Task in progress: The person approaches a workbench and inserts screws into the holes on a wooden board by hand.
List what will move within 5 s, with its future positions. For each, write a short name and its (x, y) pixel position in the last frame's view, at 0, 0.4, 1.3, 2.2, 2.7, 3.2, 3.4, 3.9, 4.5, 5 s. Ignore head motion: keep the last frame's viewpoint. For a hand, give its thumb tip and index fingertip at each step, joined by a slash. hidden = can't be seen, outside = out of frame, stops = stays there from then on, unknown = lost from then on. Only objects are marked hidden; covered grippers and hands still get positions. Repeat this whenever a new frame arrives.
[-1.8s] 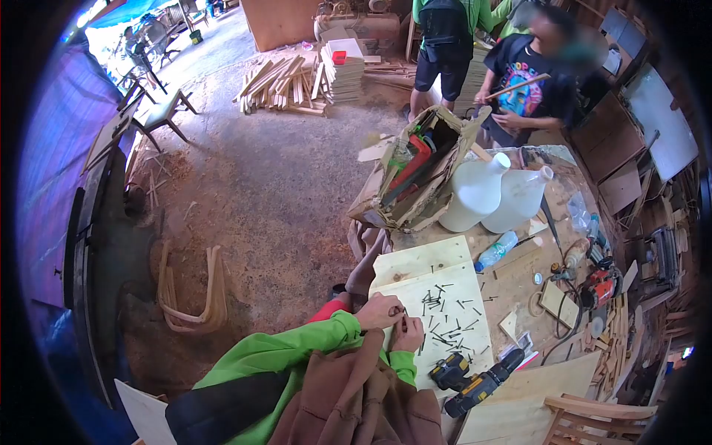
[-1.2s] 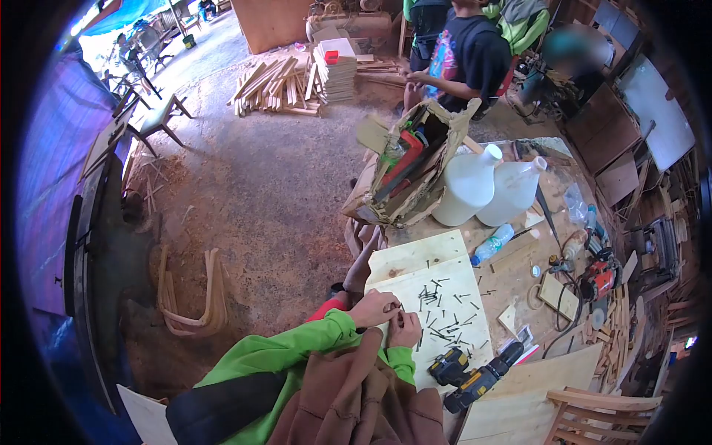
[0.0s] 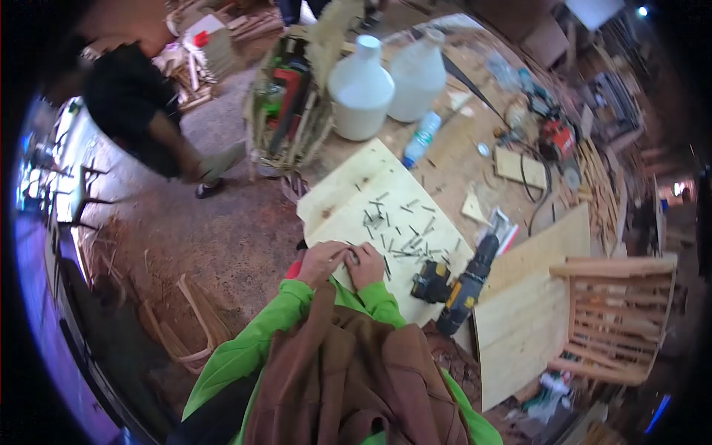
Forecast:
right hand: (348, 254)/(352, 250) (349, 270)/(354, 266) (372, 232)/(371, 228) (362, 231)/(361, 224) (371, 228)/(373, 217) (373, 224)/(373, 219) (366, 221)/(371, 225) (367, 225)/(371, 225) (369, 256)/(370, 253) (380, 264)/(383, 260)

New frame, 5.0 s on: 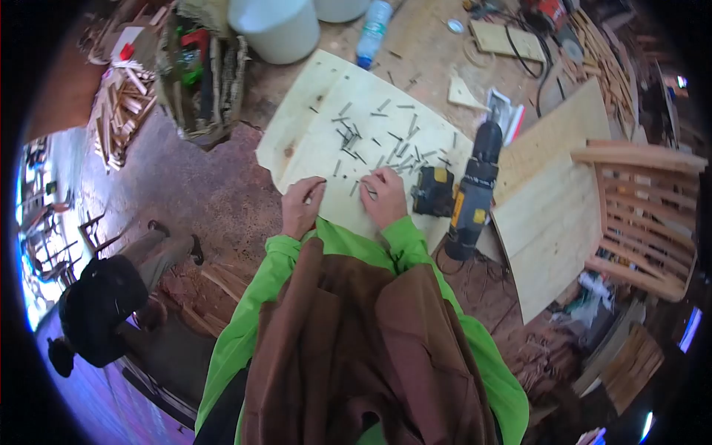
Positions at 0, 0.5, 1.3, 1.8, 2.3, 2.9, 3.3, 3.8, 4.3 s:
right hand: (364, 188)/(366, 182) (357, 191)/(358, 186) (378, 192)/(376, 183) (381, 197)/(385, 183) (377, 146)/(382, 142) (359, 178)/(359, 174) (353, 173)/(353, 170) (344, 180)/(343, 176) (355, 180)/(354, 176)

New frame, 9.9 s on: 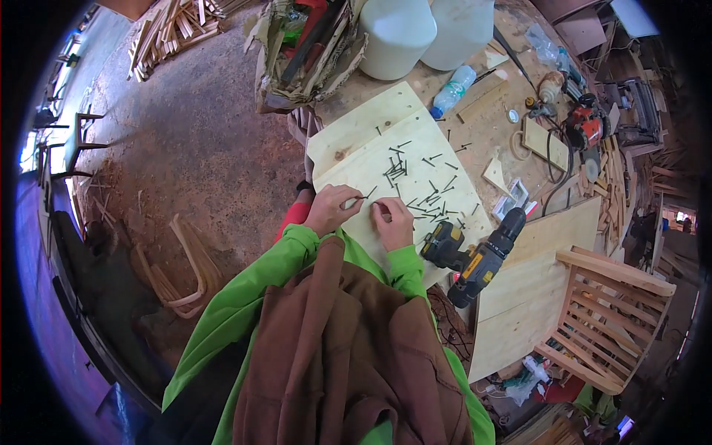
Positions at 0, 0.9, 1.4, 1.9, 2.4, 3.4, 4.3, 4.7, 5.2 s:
left hand: (361, 203)/(360, 199) (361, 203)/(361, 200) (363, 207)/(362, 203) (361, 208)/(363, 202) (362, 209)/(363, 203) (362, 213)/(361, 208) (360, 216)/(361, 211) (360, 216)/(361, 211) (355, 219)/(357, 213)
right hand: (375, 207)/(379, 202) (376, 207)/(380, 202) (371, 209)/(376, 204) (368, 210)/(373, 205) (369, 211)/(371, 205) (376, 216)/(379, 210) (389, 214)/(390, 212) (397, 219)/(400, 215) (369, 237)/(373, 233)

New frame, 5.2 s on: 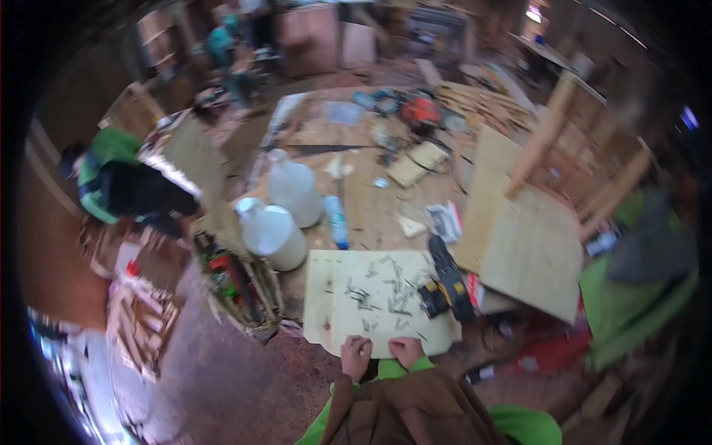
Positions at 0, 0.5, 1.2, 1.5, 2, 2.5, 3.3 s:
black screw: (366, 342) (365, 343) (358, 327) (355, 327) (356, 328) hidden hidden
left hand: (371, 346)/(368, 343) (364, 349)/(365, 343) (361, 330)/(356, 326) (358, 331)/(353, 325) (358, 332)/(355, 328) (364, 325)/(361, 321) (360, 329)/(357, 327)
right hand: (389, 346)/(390, 341) (387, 344)/(387, 340) (386, 344)/(392, 333) (376, 355)/(397, 328) outside outside outside

